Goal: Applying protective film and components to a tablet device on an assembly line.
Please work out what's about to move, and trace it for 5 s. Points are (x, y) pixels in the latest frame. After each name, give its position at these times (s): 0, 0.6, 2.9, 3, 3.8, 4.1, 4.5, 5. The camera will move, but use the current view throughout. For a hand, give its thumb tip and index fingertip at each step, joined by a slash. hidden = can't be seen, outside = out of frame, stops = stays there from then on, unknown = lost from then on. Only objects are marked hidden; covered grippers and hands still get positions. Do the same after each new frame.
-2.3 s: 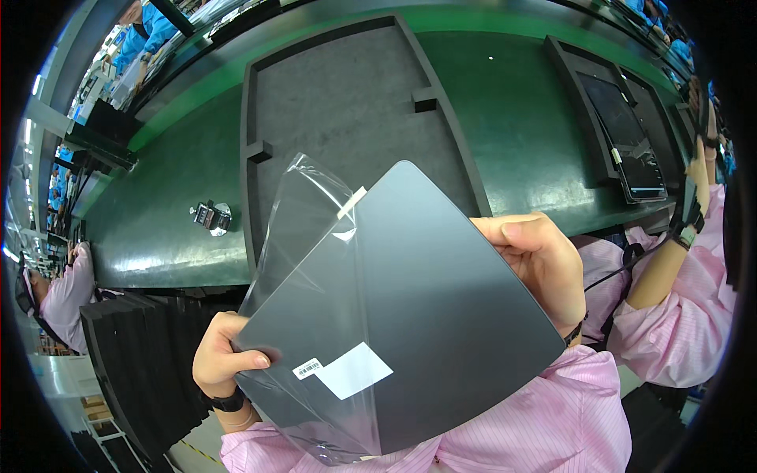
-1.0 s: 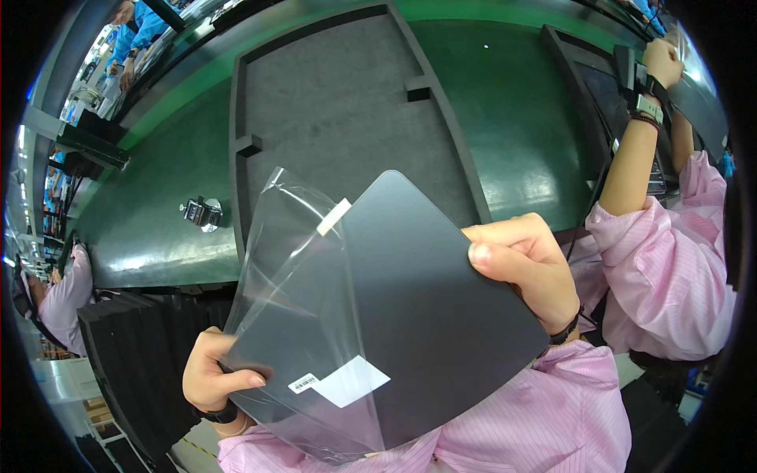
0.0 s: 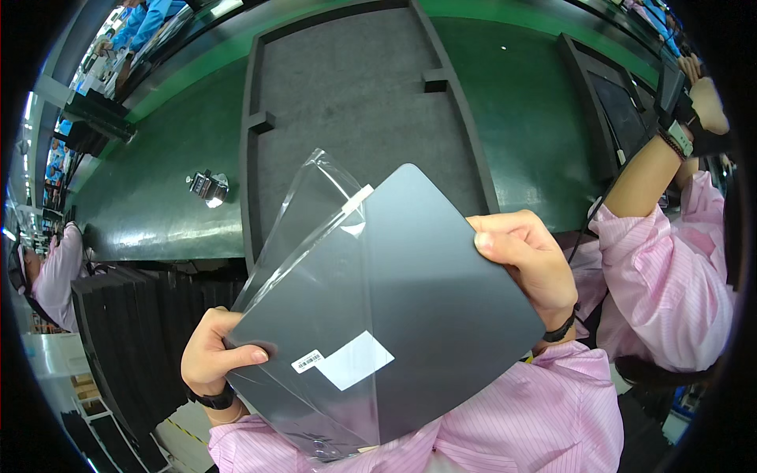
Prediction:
gray tablet with loose clear film and white labels: (384, 313) (387, 315) (263, 278) (264, 281) (287, 266) (290, 246) (368, 193) (374, 170)
left hand: (267, 360)/(268, 351) (264, 363)/(265, 352) (159, 251)/(171, 234) (161, 252)/(173, 235) (189, 248)/(197, 242) (191, 236)/(202, 228) (238, 204)/(250, 198) (291, 170)/(300, 180)
right hand: (483, 249)/(441, 248) (492, 234)/(443, 247) (510, 276)/(417, 149) (506, 275)/(416, 152) (467, 143)/(415, 182) (480, 115)/(413, 149) (503, 55)/(448, 77) unknown

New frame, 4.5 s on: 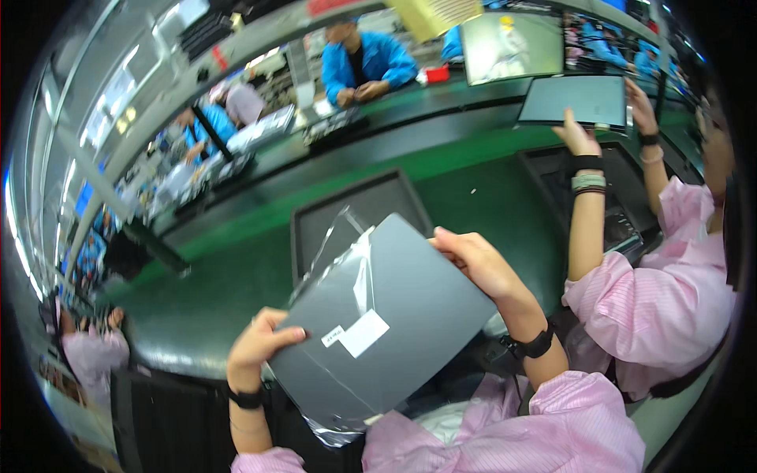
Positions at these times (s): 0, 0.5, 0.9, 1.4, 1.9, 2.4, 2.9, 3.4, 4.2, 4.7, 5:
gray tablet with loose clear film and white labels: (378, 322) (385, 311) (400, 309) (400, 309) (400, 309) (400, 309) (400, 309) (392, 316) (416, 294) stops
tiny sticker: hidden hidden hidden hidden hidden hidden hidden (465, 290) (481, 285) (486, 278) hidden
left hand: (301, 335)/(306, 332) (331, 316)/(337, 323) (335, 307)/(328, 252) (418, 41)/(387, 36) (441, 27)/(435, 24) (439, 27)/(433, 24) (429, 72)/(415, 69) (359, 273)/(344, 288) (393, 291)/(394, 273) (393, 287)/(395, 274) (396, 280)/(396, 269)
right hand: (437, 230)/(414, 249) (444, 72)/(438, 80) (451, 47)/(447, 45) (452, 31)/(455, 32) (450, 24)/(450, 20) (448, 17)/(451, 16) (487, 48)/(487, 51) (469, 291)/(470, 290) (482, 287)/(488, 277) (489, 287)/(493, 275) (492, 283)/(497, 271)

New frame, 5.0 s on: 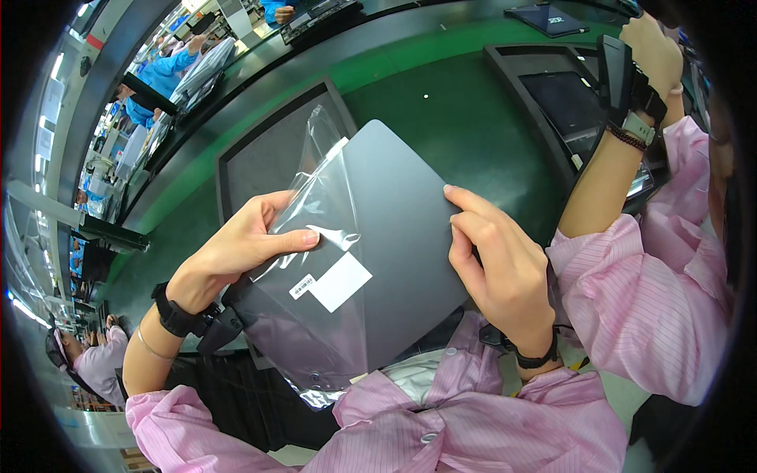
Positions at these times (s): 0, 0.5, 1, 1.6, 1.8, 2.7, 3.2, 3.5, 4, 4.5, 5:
gray tablet with loose clear film and white labels: (355, 258) (364, 243) (366, 240) (370, 229) (371, 228) (369, 223) (367, 231) (364, 238) (359, 248) (351, 264) (360, 254)
left hand: (320, 238)/(328, 215) (331, 218)/(336, 203) (334, 207)/(338, 195) (347, 192)/(348, 181) (349, 190)/(348, 180) (351, 183)/(353, 167) (349, 189)/(351, 174) (346, 196)/(346, 179) (340, 210)/(339, 203) (279, 207)/(299, 207) (370, 37)/(355, 38)
right hand: (459, 235)/(464, 222) (473, 221)/(481, 208) (474, 210)/(486, 202) (481, 193)/(493, 187) (478, 190)/(489, 185) (476, 189)/(484, 175) (472, 194)/(478, 181) (465, 202)/(474, 190) (444, 212)/(447, 188) (445, 199)/(444, 191) (465, 205)/(465, 201)

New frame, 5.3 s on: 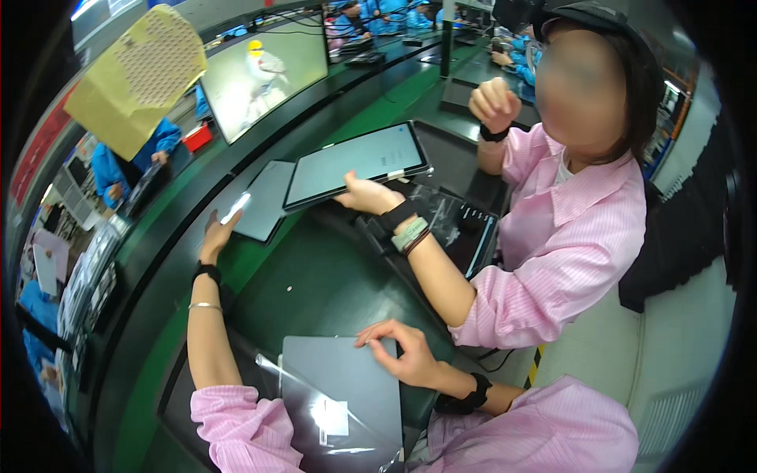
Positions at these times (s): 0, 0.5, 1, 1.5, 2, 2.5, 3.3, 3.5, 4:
gray tablet with loose clear film and white labels: (343, 404) (342, 396) (341, 400) (339, 409) (338, 412) (340, 411) (325, 415) (328, 417) (332, 415)
tablet with lit screen: (263, 200) (264, 211) (250, 207) (181, 270) (198, 409) (229, 430) stops
left hand: (246, 212)/(223, 208) (246, 235)/(223, 226) (215, 203)/(202, 201) (110, 261)/(109, 250) (142, 399)/(140, 399) outside outside outside/(292, 472) outside/(296, 470)
right hand: (375, 340)/(373, 336) (374, 344)/(373, 339) (383, 337)/(383, 332) (381, 336)/(380, 333) (384, 332)/(381, 329) (383, 334)/(384, 335) (386, 341)/(387, 334) (391, 342)/(395, 335) (396, 350)/(397, 338)

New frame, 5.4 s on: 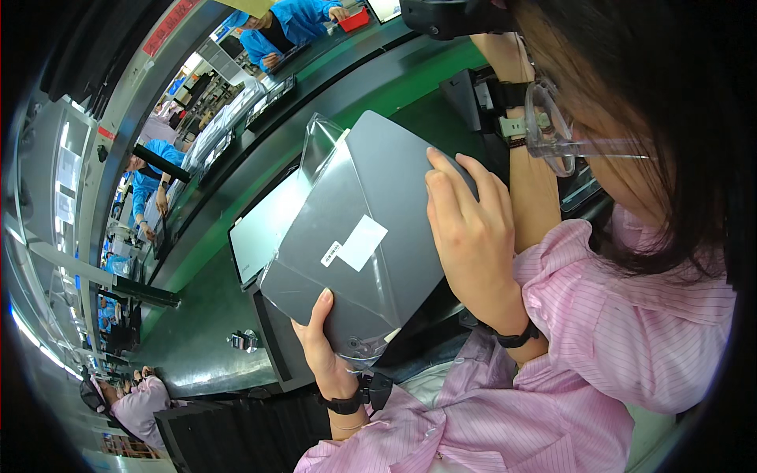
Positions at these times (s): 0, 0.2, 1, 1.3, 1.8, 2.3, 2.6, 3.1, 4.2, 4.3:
gray tablet with loose clear film and white labels: (361, 231) (360, 232) (355, 234) (353, 238) (353, 243) (367, 251) (364, 263) (360, 291) (349, 284) (346, 284)
left hand: (327, 295)/(310, 276) (327, 294)/(311, 276) (323, 294)/(309, 275) (323, 295)/(308, 276) (323, 298)/(312, 281) (293, 333)/(305, 314) (291, 345)/(302, 326) (287, 355)/(301, 337) (303, 327)/(290, 318) (306, 327)/(290, 317)
right hand: (439, 195)/(439, 180) (438, 194)/(437, 180) (434, 193)/(433, 181) (430, 195)/(429, 184) (426, 201)/(426, 192) (402, 378)/(398, 376) outside (512, 376)/(545, 367) (434, 236)/(435, 231) (442, 235)/(442, 230)

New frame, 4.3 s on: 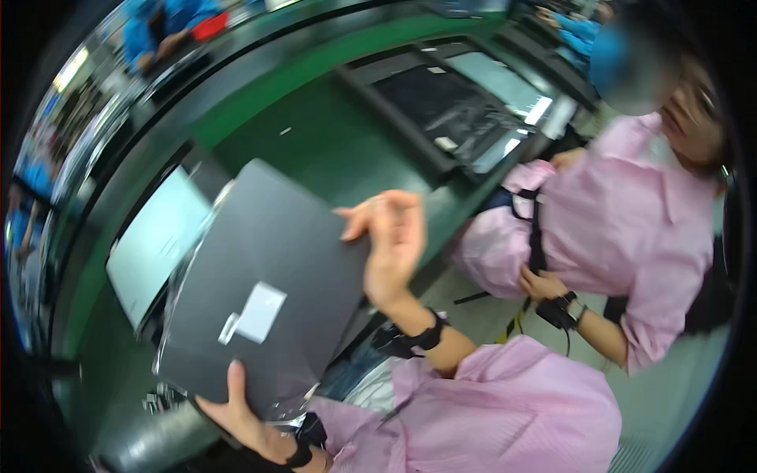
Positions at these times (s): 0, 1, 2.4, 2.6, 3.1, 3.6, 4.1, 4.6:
gray tablet with loose clear film and white labels: (266, 293) (269, 284) (248, 318) (249, 319) (258, 321) (279, 306) (287, 311) (288, 310)
tiny sticker: hidden hidden (262, 425) (264, 415) (266, 440) hidden hidden hidden
left hand: (230, 362)/(205, 356) (227, 344)/(198, 336) (247, 355)/(216, 350) (240, 344)/(214, 333) (246, 354)/(212, 344) (239, 367)/(212, 355) (247, 374)/(217, 362) (247, 372)/(219, 364)
right hand: (371, 210)/(369, 206) (248, 461)/(243, 450) (299, 428)/(277, 429) (287, 410)/(264, 413) (352, 220)/(344, 201) (366, 223)/(332, 199) (353, 229)/(340, 221) (359, 219)/(343, 223)

